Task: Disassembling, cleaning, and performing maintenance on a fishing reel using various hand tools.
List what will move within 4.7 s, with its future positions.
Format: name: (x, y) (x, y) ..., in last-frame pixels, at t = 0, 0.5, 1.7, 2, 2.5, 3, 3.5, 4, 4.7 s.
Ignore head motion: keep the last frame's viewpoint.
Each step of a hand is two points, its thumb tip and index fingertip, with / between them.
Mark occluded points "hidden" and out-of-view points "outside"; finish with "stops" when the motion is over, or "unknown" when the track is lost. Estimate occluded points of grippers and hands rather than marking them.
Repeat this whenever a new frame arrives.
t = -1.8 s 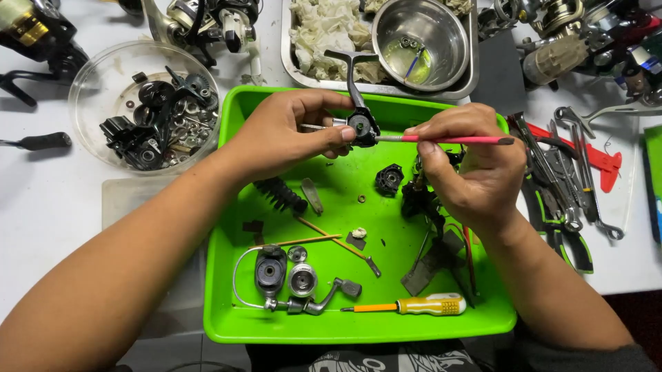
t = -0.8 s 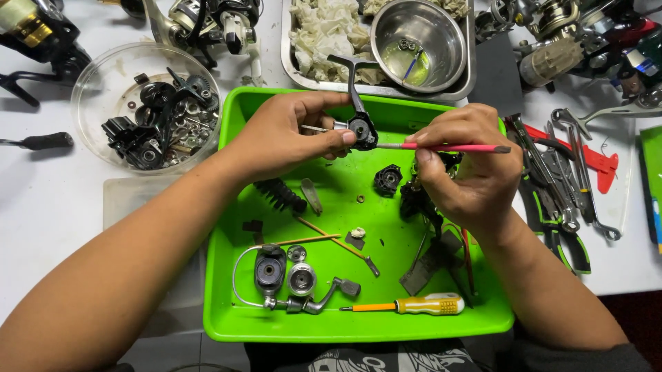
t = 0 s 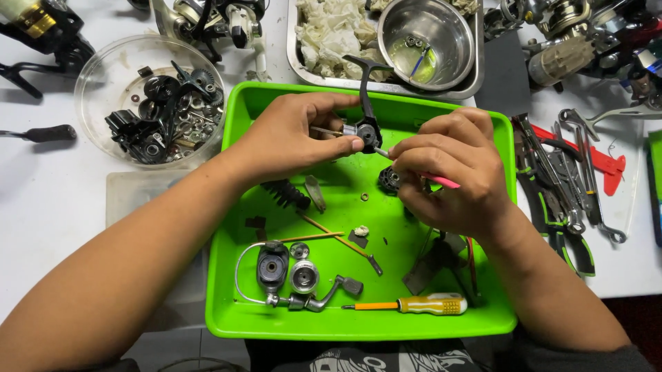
pink-handled brush: (419, 170) (416, 163) (423, 159) (463, 151) (597, 191) (525, 191) (522, 187) (580, 157) (467, 110)
left hand: (360, 148)/(362, 103) (360, 148)/(363, 104) (360, 148)/(362, 105) (357, 145)/(361, 101) (351, 142)/(358, 97) (348, 141)/(355, 97) (353, 142)/(357, 98) (361, 141)/(365, 108) (356, 130)/(369, 108)
right hand: (404, 159)/(400, 166) (394, 155)/(395, 162) (401, 146)/(401, 155) (446, 140)/(444, 145) (580, 185)/(571, 178) (515, 188)/(512, 183) (513, 186)/(511, 183) (557, 154)/(562, 145) (452, 112)/(449, 109)

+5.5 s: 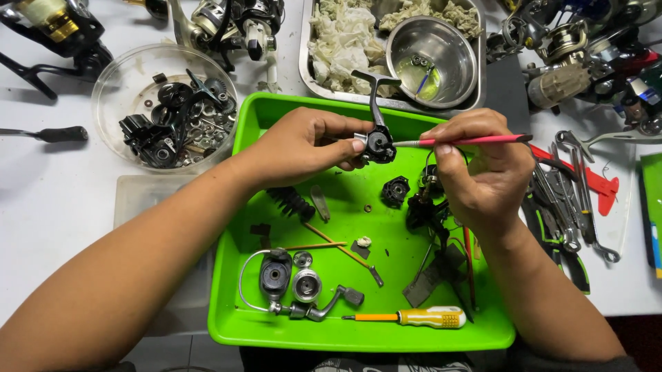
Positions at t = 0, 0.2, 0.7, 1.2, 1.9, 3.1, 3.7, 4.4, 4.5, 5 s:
pink-handled brush: (457, 142) (453, 137) (435, 145) (426, 170) (431, 173) (440, 164) (442, 154) (443, 155) (436, 160) (445, 157)
right hand: (442, 142)/(441, 142) (436, 136)/(432, 136) (415, 144)/(413, 145) (408, 167)/(407, 176) (415, 162)/(412, 173) (423, 154)/(419, 163) (427, 148)/(419, 152) (431, 150)/(423, 154) (419, 150)/(415, 158) (435, 153)/(425, 157)

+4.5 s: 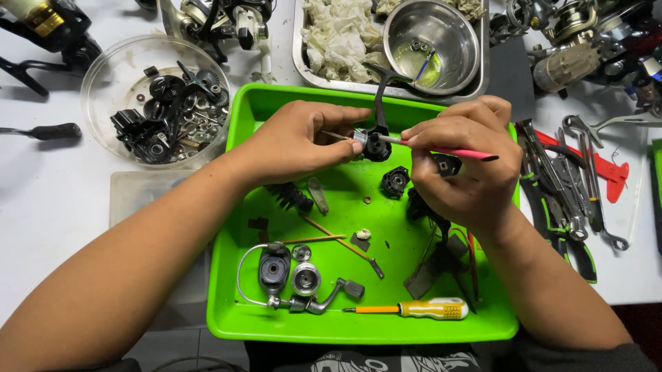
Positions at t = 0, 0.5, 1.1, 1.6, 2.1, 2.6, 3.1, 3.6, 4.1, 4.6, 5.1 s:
pink-handled brush: (435, 148) (445, 145) (444, 142) (449, 147) (440, 150) (432, 149) (430, 146) (426, 158) (427, 161) (433, 161) (441, 146)
right hand: (418, 138)/(413, 147) (434, 141)/(424, 145) (429, 134)/(421, 139) (435, 143)/(426, 145) (422, 142)/(414, 149) (414, 138)/(408, 143) (416, 134)/(411, 142) (413, 147)/(405, 157) (411, 152)/(405, 159) (420, 149)/(413, 159) (426, 134)/(417, 143)

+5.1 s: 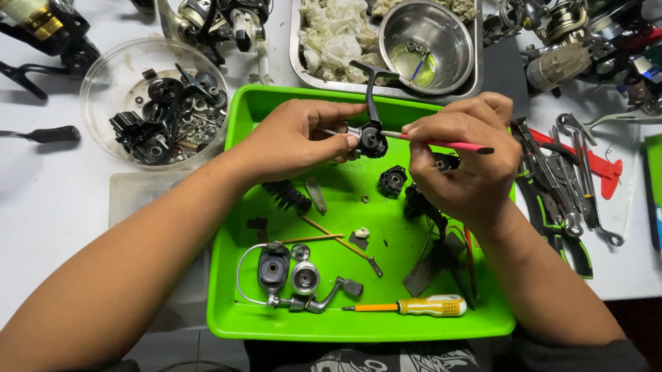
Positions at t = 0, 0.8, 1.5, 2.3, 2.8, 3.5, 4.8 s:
pink-handled brush: (435, 143) (456, 132) (428, 141) (447, 129) (435, 148) (438, 149) (429, 157)
left hand: (355, 141)/(369, 106) (354, 143)/(361, 104) (355, 147)/(369, 101) (353, 130)/(363, 101) stops
right hand: (421, 131)/(412, 140) (435, 131)/(432, 133) (411, 135)/(407, 140) (425, 126)/(426, 129) (415, 136)/(412, 145) (430, 137)/(419, 145) (413, 140)/(406, 151)

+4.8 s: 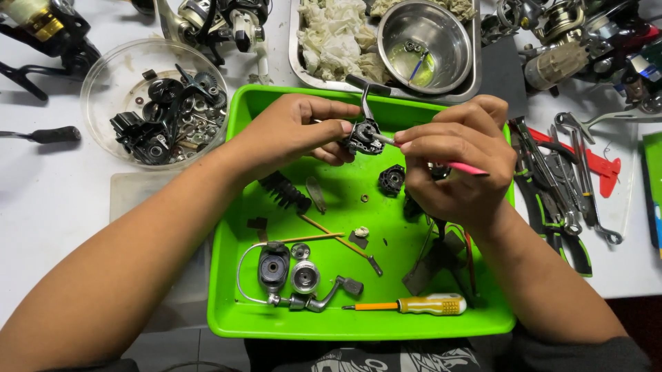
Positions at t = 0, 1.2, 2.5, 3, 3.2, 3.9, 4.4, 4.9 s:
black fishing reel body: (366, 130) (367, 134) (364, 128) (364, 111) (364, 112) (365, 97) (362, 92) (359, 92)
pink-handled brush: (428, 156) (443, 120) outside (503, 228) (489, 224) (471, 240) stops
left hand: (352, 128)/(364, 113) (354, 135)/(366, 112) (349, 133)/(360, 103) (346, 121)/(355, 87) (346, 120)/(355, 87) (347, 112)/(351, 68) (343, 108)/(346, 69) (341, 105)/(346, 68)
right hand: (412, 139)/(406, 150) (425, 121)/(422, 121) (647, 123)/(661, 121) (498, 228)/(493, 216) (487, 228)/(481, 220) (495, 201)/(492, 193) (403, 183)/(404, 156) (403, 193)/(395, 171)

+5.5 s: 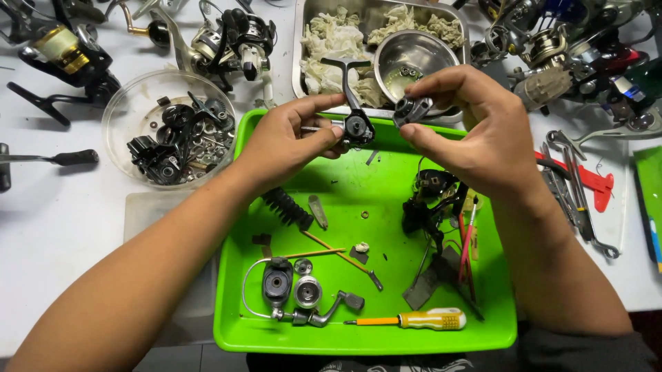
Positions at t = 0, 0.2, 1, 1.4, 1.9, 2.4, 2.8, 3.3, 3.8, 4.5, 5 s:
black fishing reel body: (357, 121) (360, 127) (359, 125) (361, 127) (361, 129) (362, 127) (363, 127) (361, 127) (361, 131) (344, 144) (338, 151)
black reel side cover: (412, 111) (390, 114) (364, 134) (365, 135) (367, 139) (366, 137) (362, 138) (358, 138) (359, 140) (346, 153) (343, 156)
left hand: (340, 133)/(345, 99) (342, 138)/(348, 104) (346, 139)/(351, 101) (347, 141)/(353, 103) (355, 146)/(356, 107) (359, 150)/(357, 123) (357, 149)/(359, 113) (359, 149)/(354, 85) (336, 114)/(317, 46) (228, 54)/(262, 23) (205, 48)/(254, 19)
right hand: (402, 127)/(413, 93) (382, 134)/(402, 109) (355, 153)/(377, 133) (358, 152)/(370, 116) (358, 148)/(366, 120) (360, 146)/(366, 117) (374, 142)/(379, 107) (370, 145)/(373, 110) (370, 147)/(374, 103) (358, 157)/(357, 130) (336, 81)/(337, 55)

